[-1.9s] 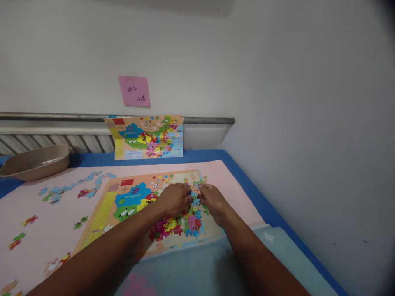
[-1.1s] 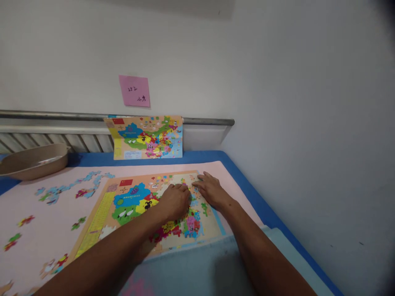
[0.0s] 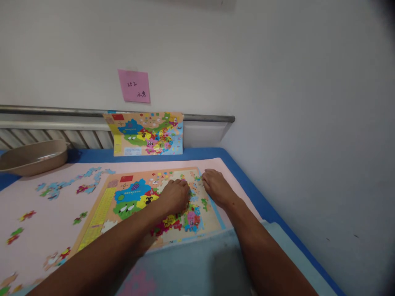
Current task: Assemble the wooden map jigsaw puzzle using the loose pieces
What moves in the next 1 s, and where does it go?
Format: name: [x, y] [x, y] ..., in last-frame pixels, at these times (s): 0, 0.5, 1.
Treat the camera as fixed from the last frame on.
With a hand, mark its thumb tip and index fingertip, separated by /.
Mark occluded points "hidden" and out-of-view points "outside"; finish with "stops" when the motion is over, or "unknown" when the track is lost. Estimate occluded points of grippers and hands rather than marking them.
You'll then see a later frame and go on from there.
left hand: [189, 198]/[186, 193] [176, 201]/[178, 201] [157, 277]/[167, 267]
right hand: [203, 182]/[202, 185] [203, 202]/[201, 200] [207, 203]/[203, 200]

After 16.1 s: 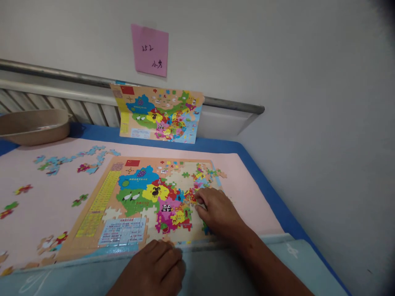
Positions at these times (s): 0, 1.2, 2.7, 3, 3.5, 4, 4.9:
right hand: [200, 205]/[199, 205] [196, 204]/[197, 205] [194, 201]/[190, 197] [200, 206]/[189, 196] [196, 217]/[187, 201] stops

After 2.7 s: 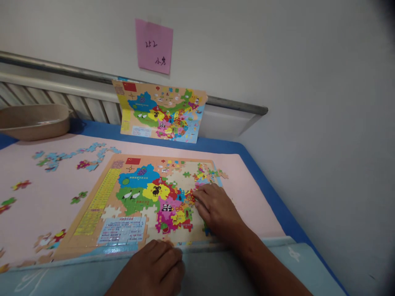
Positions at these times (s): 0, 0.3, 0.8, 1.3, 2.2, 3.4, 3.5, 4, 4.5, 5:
right hand: [195, 201]/[191, 197] [201, 206]/[190, 196] [197, 218]/[188, 201] [197, 220]/[188, 203] [195, 219]/[189, 203] [194, 221]/[188, 203] [193, 221]/[188, 202] [194, 220]/[189, 203] [194, 213]/[188, 199] [193, 209]/[188, 201]

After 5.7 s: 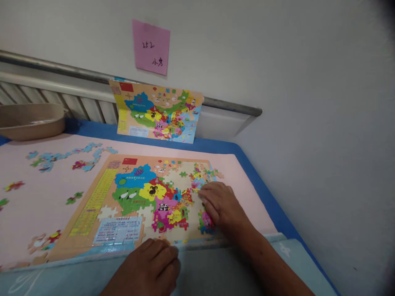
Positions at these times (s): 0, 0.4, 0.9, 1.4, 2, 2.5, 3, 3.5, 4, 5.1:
left hand: [175, 263]/[179, 267] [174, 267]/[180, 265] [177, 278]/[179, 274] [176, 278]/[181, 275] [179, 280]/[181, 275] [178, 281]/[180, 275] [178, 283]/[182, 276] [179, 280]/[181, 277] [178, 278]/[180, 274] [176, 273]/[181, 272]
right hand: [203, 198]/[196, 195] [209, 199]/[204, 199] [210, 209]/[206, 205] [211, 221]/[205, 211] [215, 221]/[213, 217] [217, 224]/[214, 226] [217, 221]/[219, 224] [214, 224]/[209, 214] [211, 227]/[205, 214] [204, 226]/[198, 214]

